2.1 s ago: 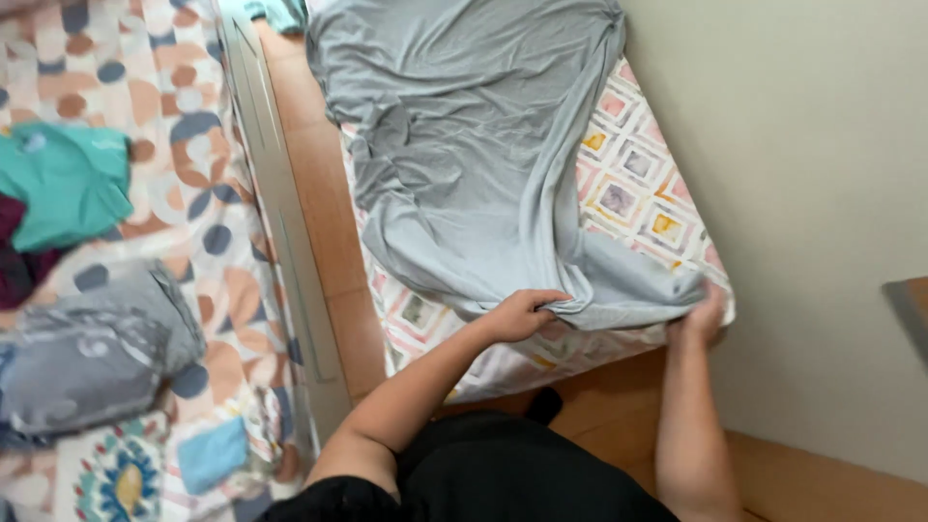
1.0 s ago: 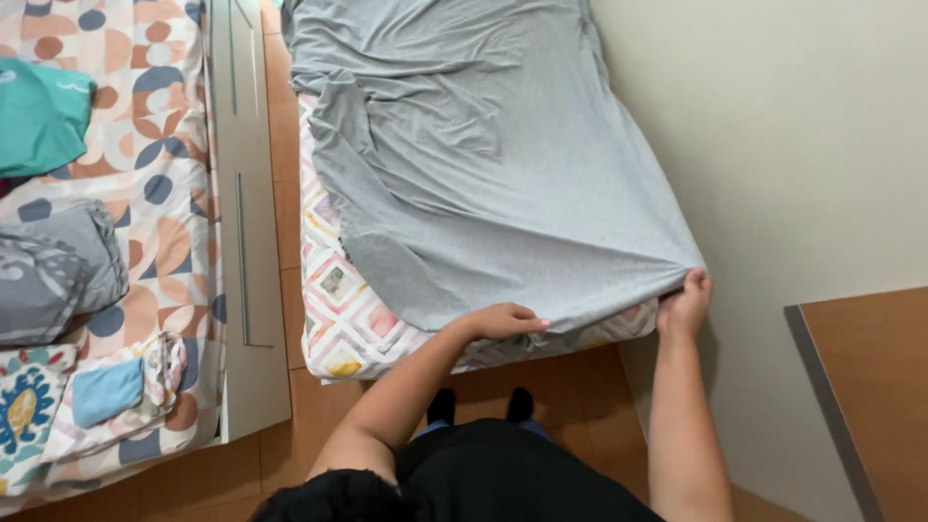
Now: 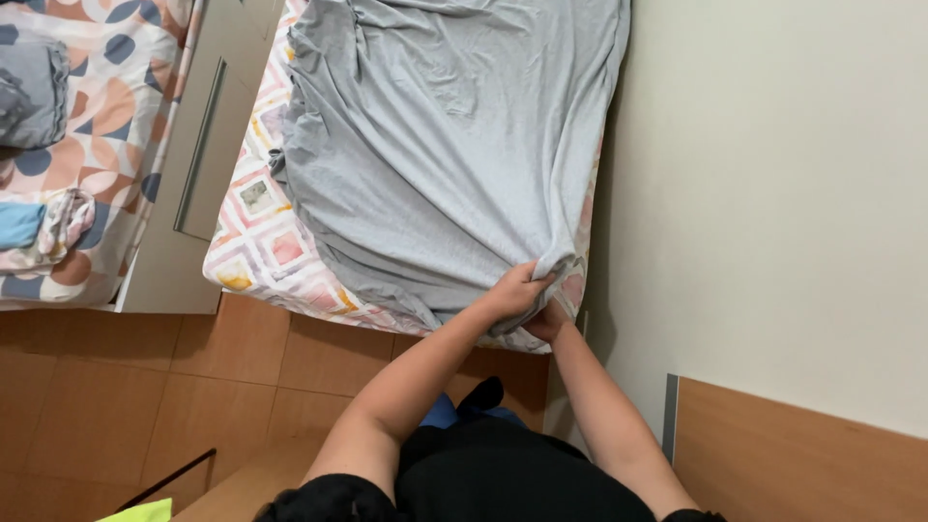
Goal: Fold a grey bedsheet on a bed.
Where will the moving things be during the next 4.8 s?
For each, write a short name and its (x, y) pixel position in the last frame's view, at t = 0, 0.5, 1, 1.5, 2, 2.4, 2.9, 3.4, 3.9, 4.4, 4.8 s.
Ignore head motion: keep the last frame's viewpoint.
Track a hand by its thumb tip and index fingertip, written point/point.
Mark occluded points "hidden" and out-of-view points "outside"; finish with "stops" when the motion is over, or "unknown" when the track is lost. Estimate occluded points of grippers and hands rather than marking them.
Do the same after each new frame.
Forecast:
grey bedsheet: (457, 94) (435, 101) (378, 142) (341, 176) (323, 197) (323, 197) (335, 214) (364, 179) (391, 165) (398, 154) (381, 126)
left hand: (551, 277)/(554, 269) (561, 269)/(566, 264) (512, 277)/(503, 269) (442, 307)/(445, 295) (350, 326)/(349, 322) (364, 328)/(363, 321) (361, 318)/(379, 314) (379, 305)/(376, 295) (374, 287)/(376, 286) (356, 263)/(371, 251) (363, 239)/(371, 234)
right hand: (537, 282)/(516, 281) (535, 283)/(523, 272) (609, 293)/(604, 289) (521, 306)/(525, 293) (409, 343)/(409, 338) (384, 357)/(384, 353) (366, 340)/(388, 309) (412, 295)/(405, 300) (439, 322)/(463, 292) (422, 324)/(437, 300) (453, 333)/(455, 316)

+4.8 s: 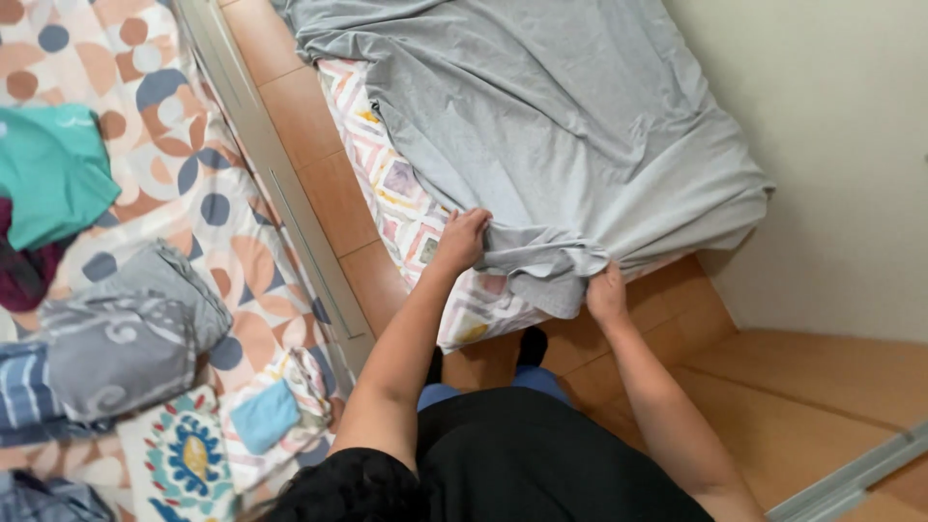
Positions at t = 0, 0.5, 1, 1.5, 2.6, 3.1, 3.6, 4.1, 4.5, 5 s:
grey bedsheet: (536, 94) (529, 108) (552, 170) (560, 241) (602, 42) stops
left hand: (484, 223)/(488, 216) (476, 228)/(479, 225) (469, 263)/(471, 263) (459, 305)/(460, 304) (421, 300)/(420, 298) (350, 157)/(352, 150) (290, 14)/(294, 12) outside outside outside
right hand: (588, 257)/(579, 249) (580, 303)/(582, 285) (579, 360)/(580, 349) (520, 405)/(527, 399) (451, 315)/(445, 310) (404, 195)/(400, 199) (362, 63)/(363, 73) outside outside outside

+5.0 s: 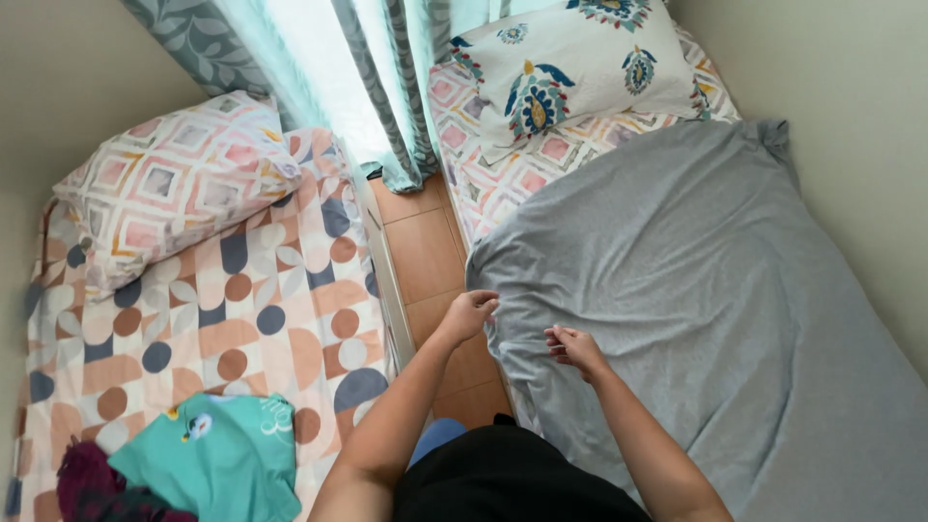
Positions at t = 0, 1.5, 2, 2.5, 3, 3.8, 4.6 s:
grey bedsheet: (710, 334) (710, 334) (710, 334) (710, 334) (667, 272) (666, 232) (620, 217)
left hand: (497, 302)/(498, 298) (501, 153)/(502, 157) (494, 155)/(494, 160) (486, 169)/(493, 171) (482, 168)/(483, 172) (536, 146)/(543, 159) (491, 137)/(521, 133)
right hand: (556, 327)/(545, 336) (518, 180)/(508, 185) (504, 167)/(501, 176) (492, 177)/(505, 175) (507, 217)/(516, 229) (509, 233)/(506, 232) (472, 205)/(467, 220)

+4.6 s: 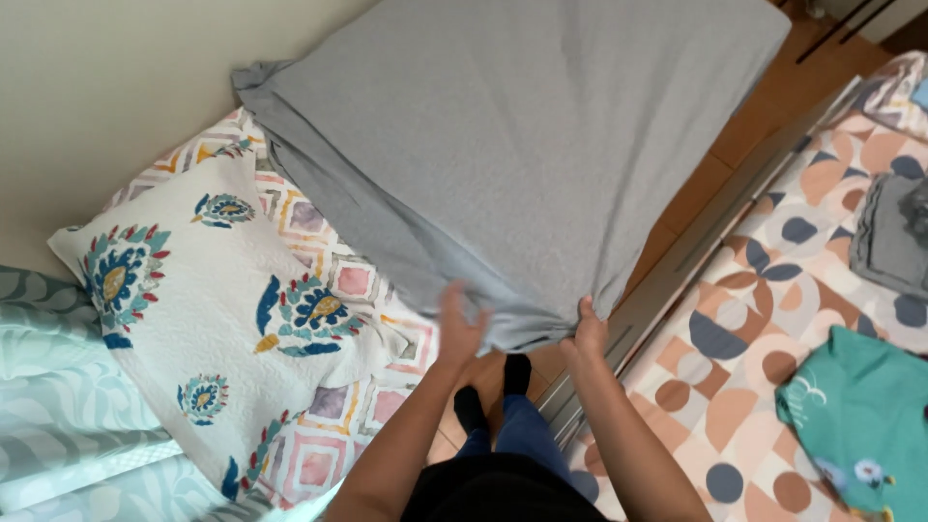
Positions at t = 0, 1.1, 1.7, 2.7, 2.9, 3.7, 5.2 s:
grey bedsheet: (522, 130) (525, 163) (516, 142) (502, 164) (501, 164) (493, 155) (495, 152)
left hand: (488, 321)/(463, 288) (545, 372)/(545, 367) (450, 302)/(435, 300) (444, 305)/(446, 305) (452, 296)/(452, 294) (455, 301)/(459, 302) (363, 323)/(365, 322)
right hand: (588, 295)/(588, 299) (544, 346)/(569, 330) (498, 348)/(496, 345) (470, 346)/(467, 336) (468, 349)/(466, 342) (468, 345)/(465, 337) (461, 362)/(453, 340)

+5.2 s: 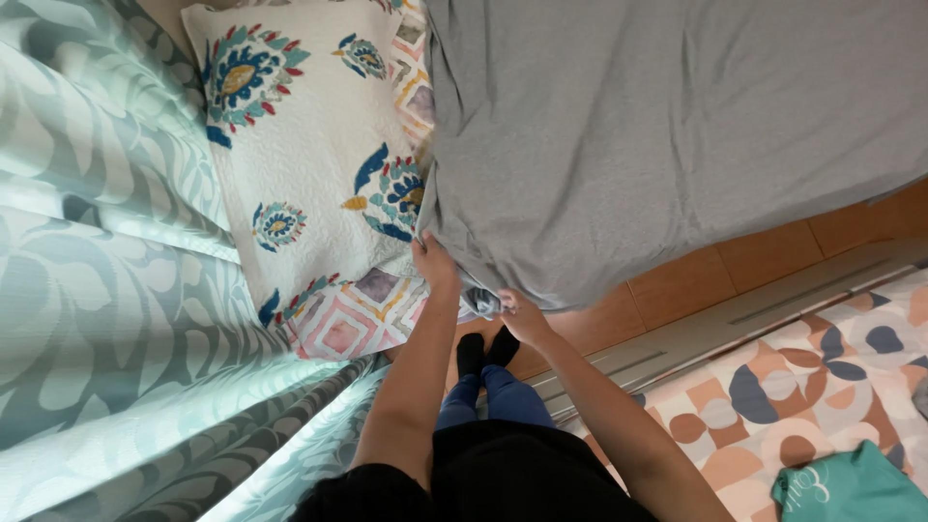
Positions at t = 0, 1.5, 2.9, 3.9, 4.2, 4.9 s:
grey bedsheet: (652, 123) (654, 150) (687, 142) (677, 160) (668, 172) (684, 211)
left hand: (427, 233)/(426, 234) (476, 238)/(464, 225) (521, 258)/(518, 256) (515, 300)/(514, 304) (512, 324)/(508, 331) (599, 292)/(608, 285)
right hand: (501, 310)/(501, 288) (542, 321)/(537, 314) (615, 272)/(607, 261) (651, 242)/(649, 239) (649, 245)/(645, 241) (616, 315)/(619, 298)

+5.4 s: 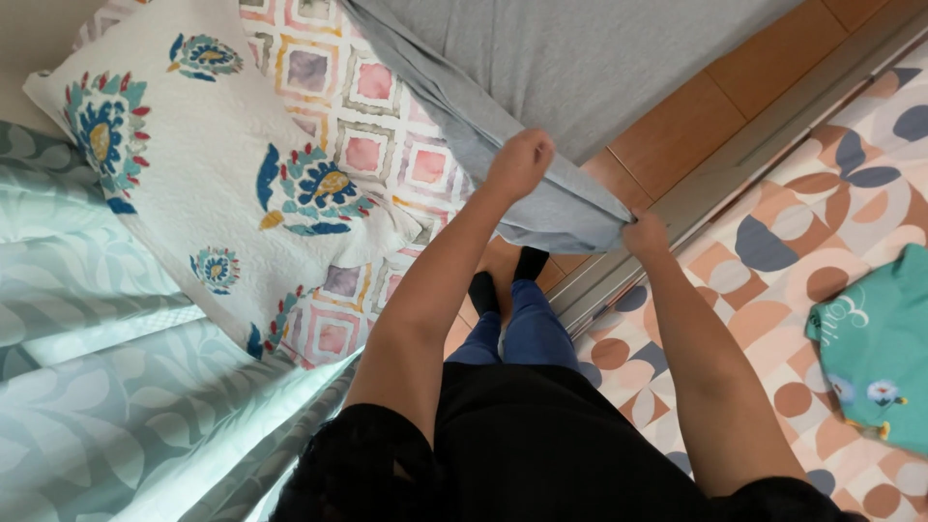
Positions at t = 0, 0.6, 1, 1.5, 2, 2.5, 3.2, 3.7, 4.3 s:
grey bedsheet: (558, 73) (558, 52) (562, 32) (580, 19) outside outside outside outside outside
left hand: (551, 151)/(546, 147) (582, 178)/(579, 178) (598, 197)/(597, 193) (597, 147)/(593, 146) (587, 110)/(595, 100) (491, 91)/(488, 91) (467, 27)/(465, 57) (444, 11)/(443, 26) outside
right hand: (627, 225)/(623, 216) (641, 208)/(643, 202) (631, 194)/(632, 181) (681, 171)/(679, 163) (664, 148)/(670, 127) (588, 121)/(589, 112) (565, 98)/(567, 97) (534, 109)/(554, 89) (605, 42)/(612, 38)

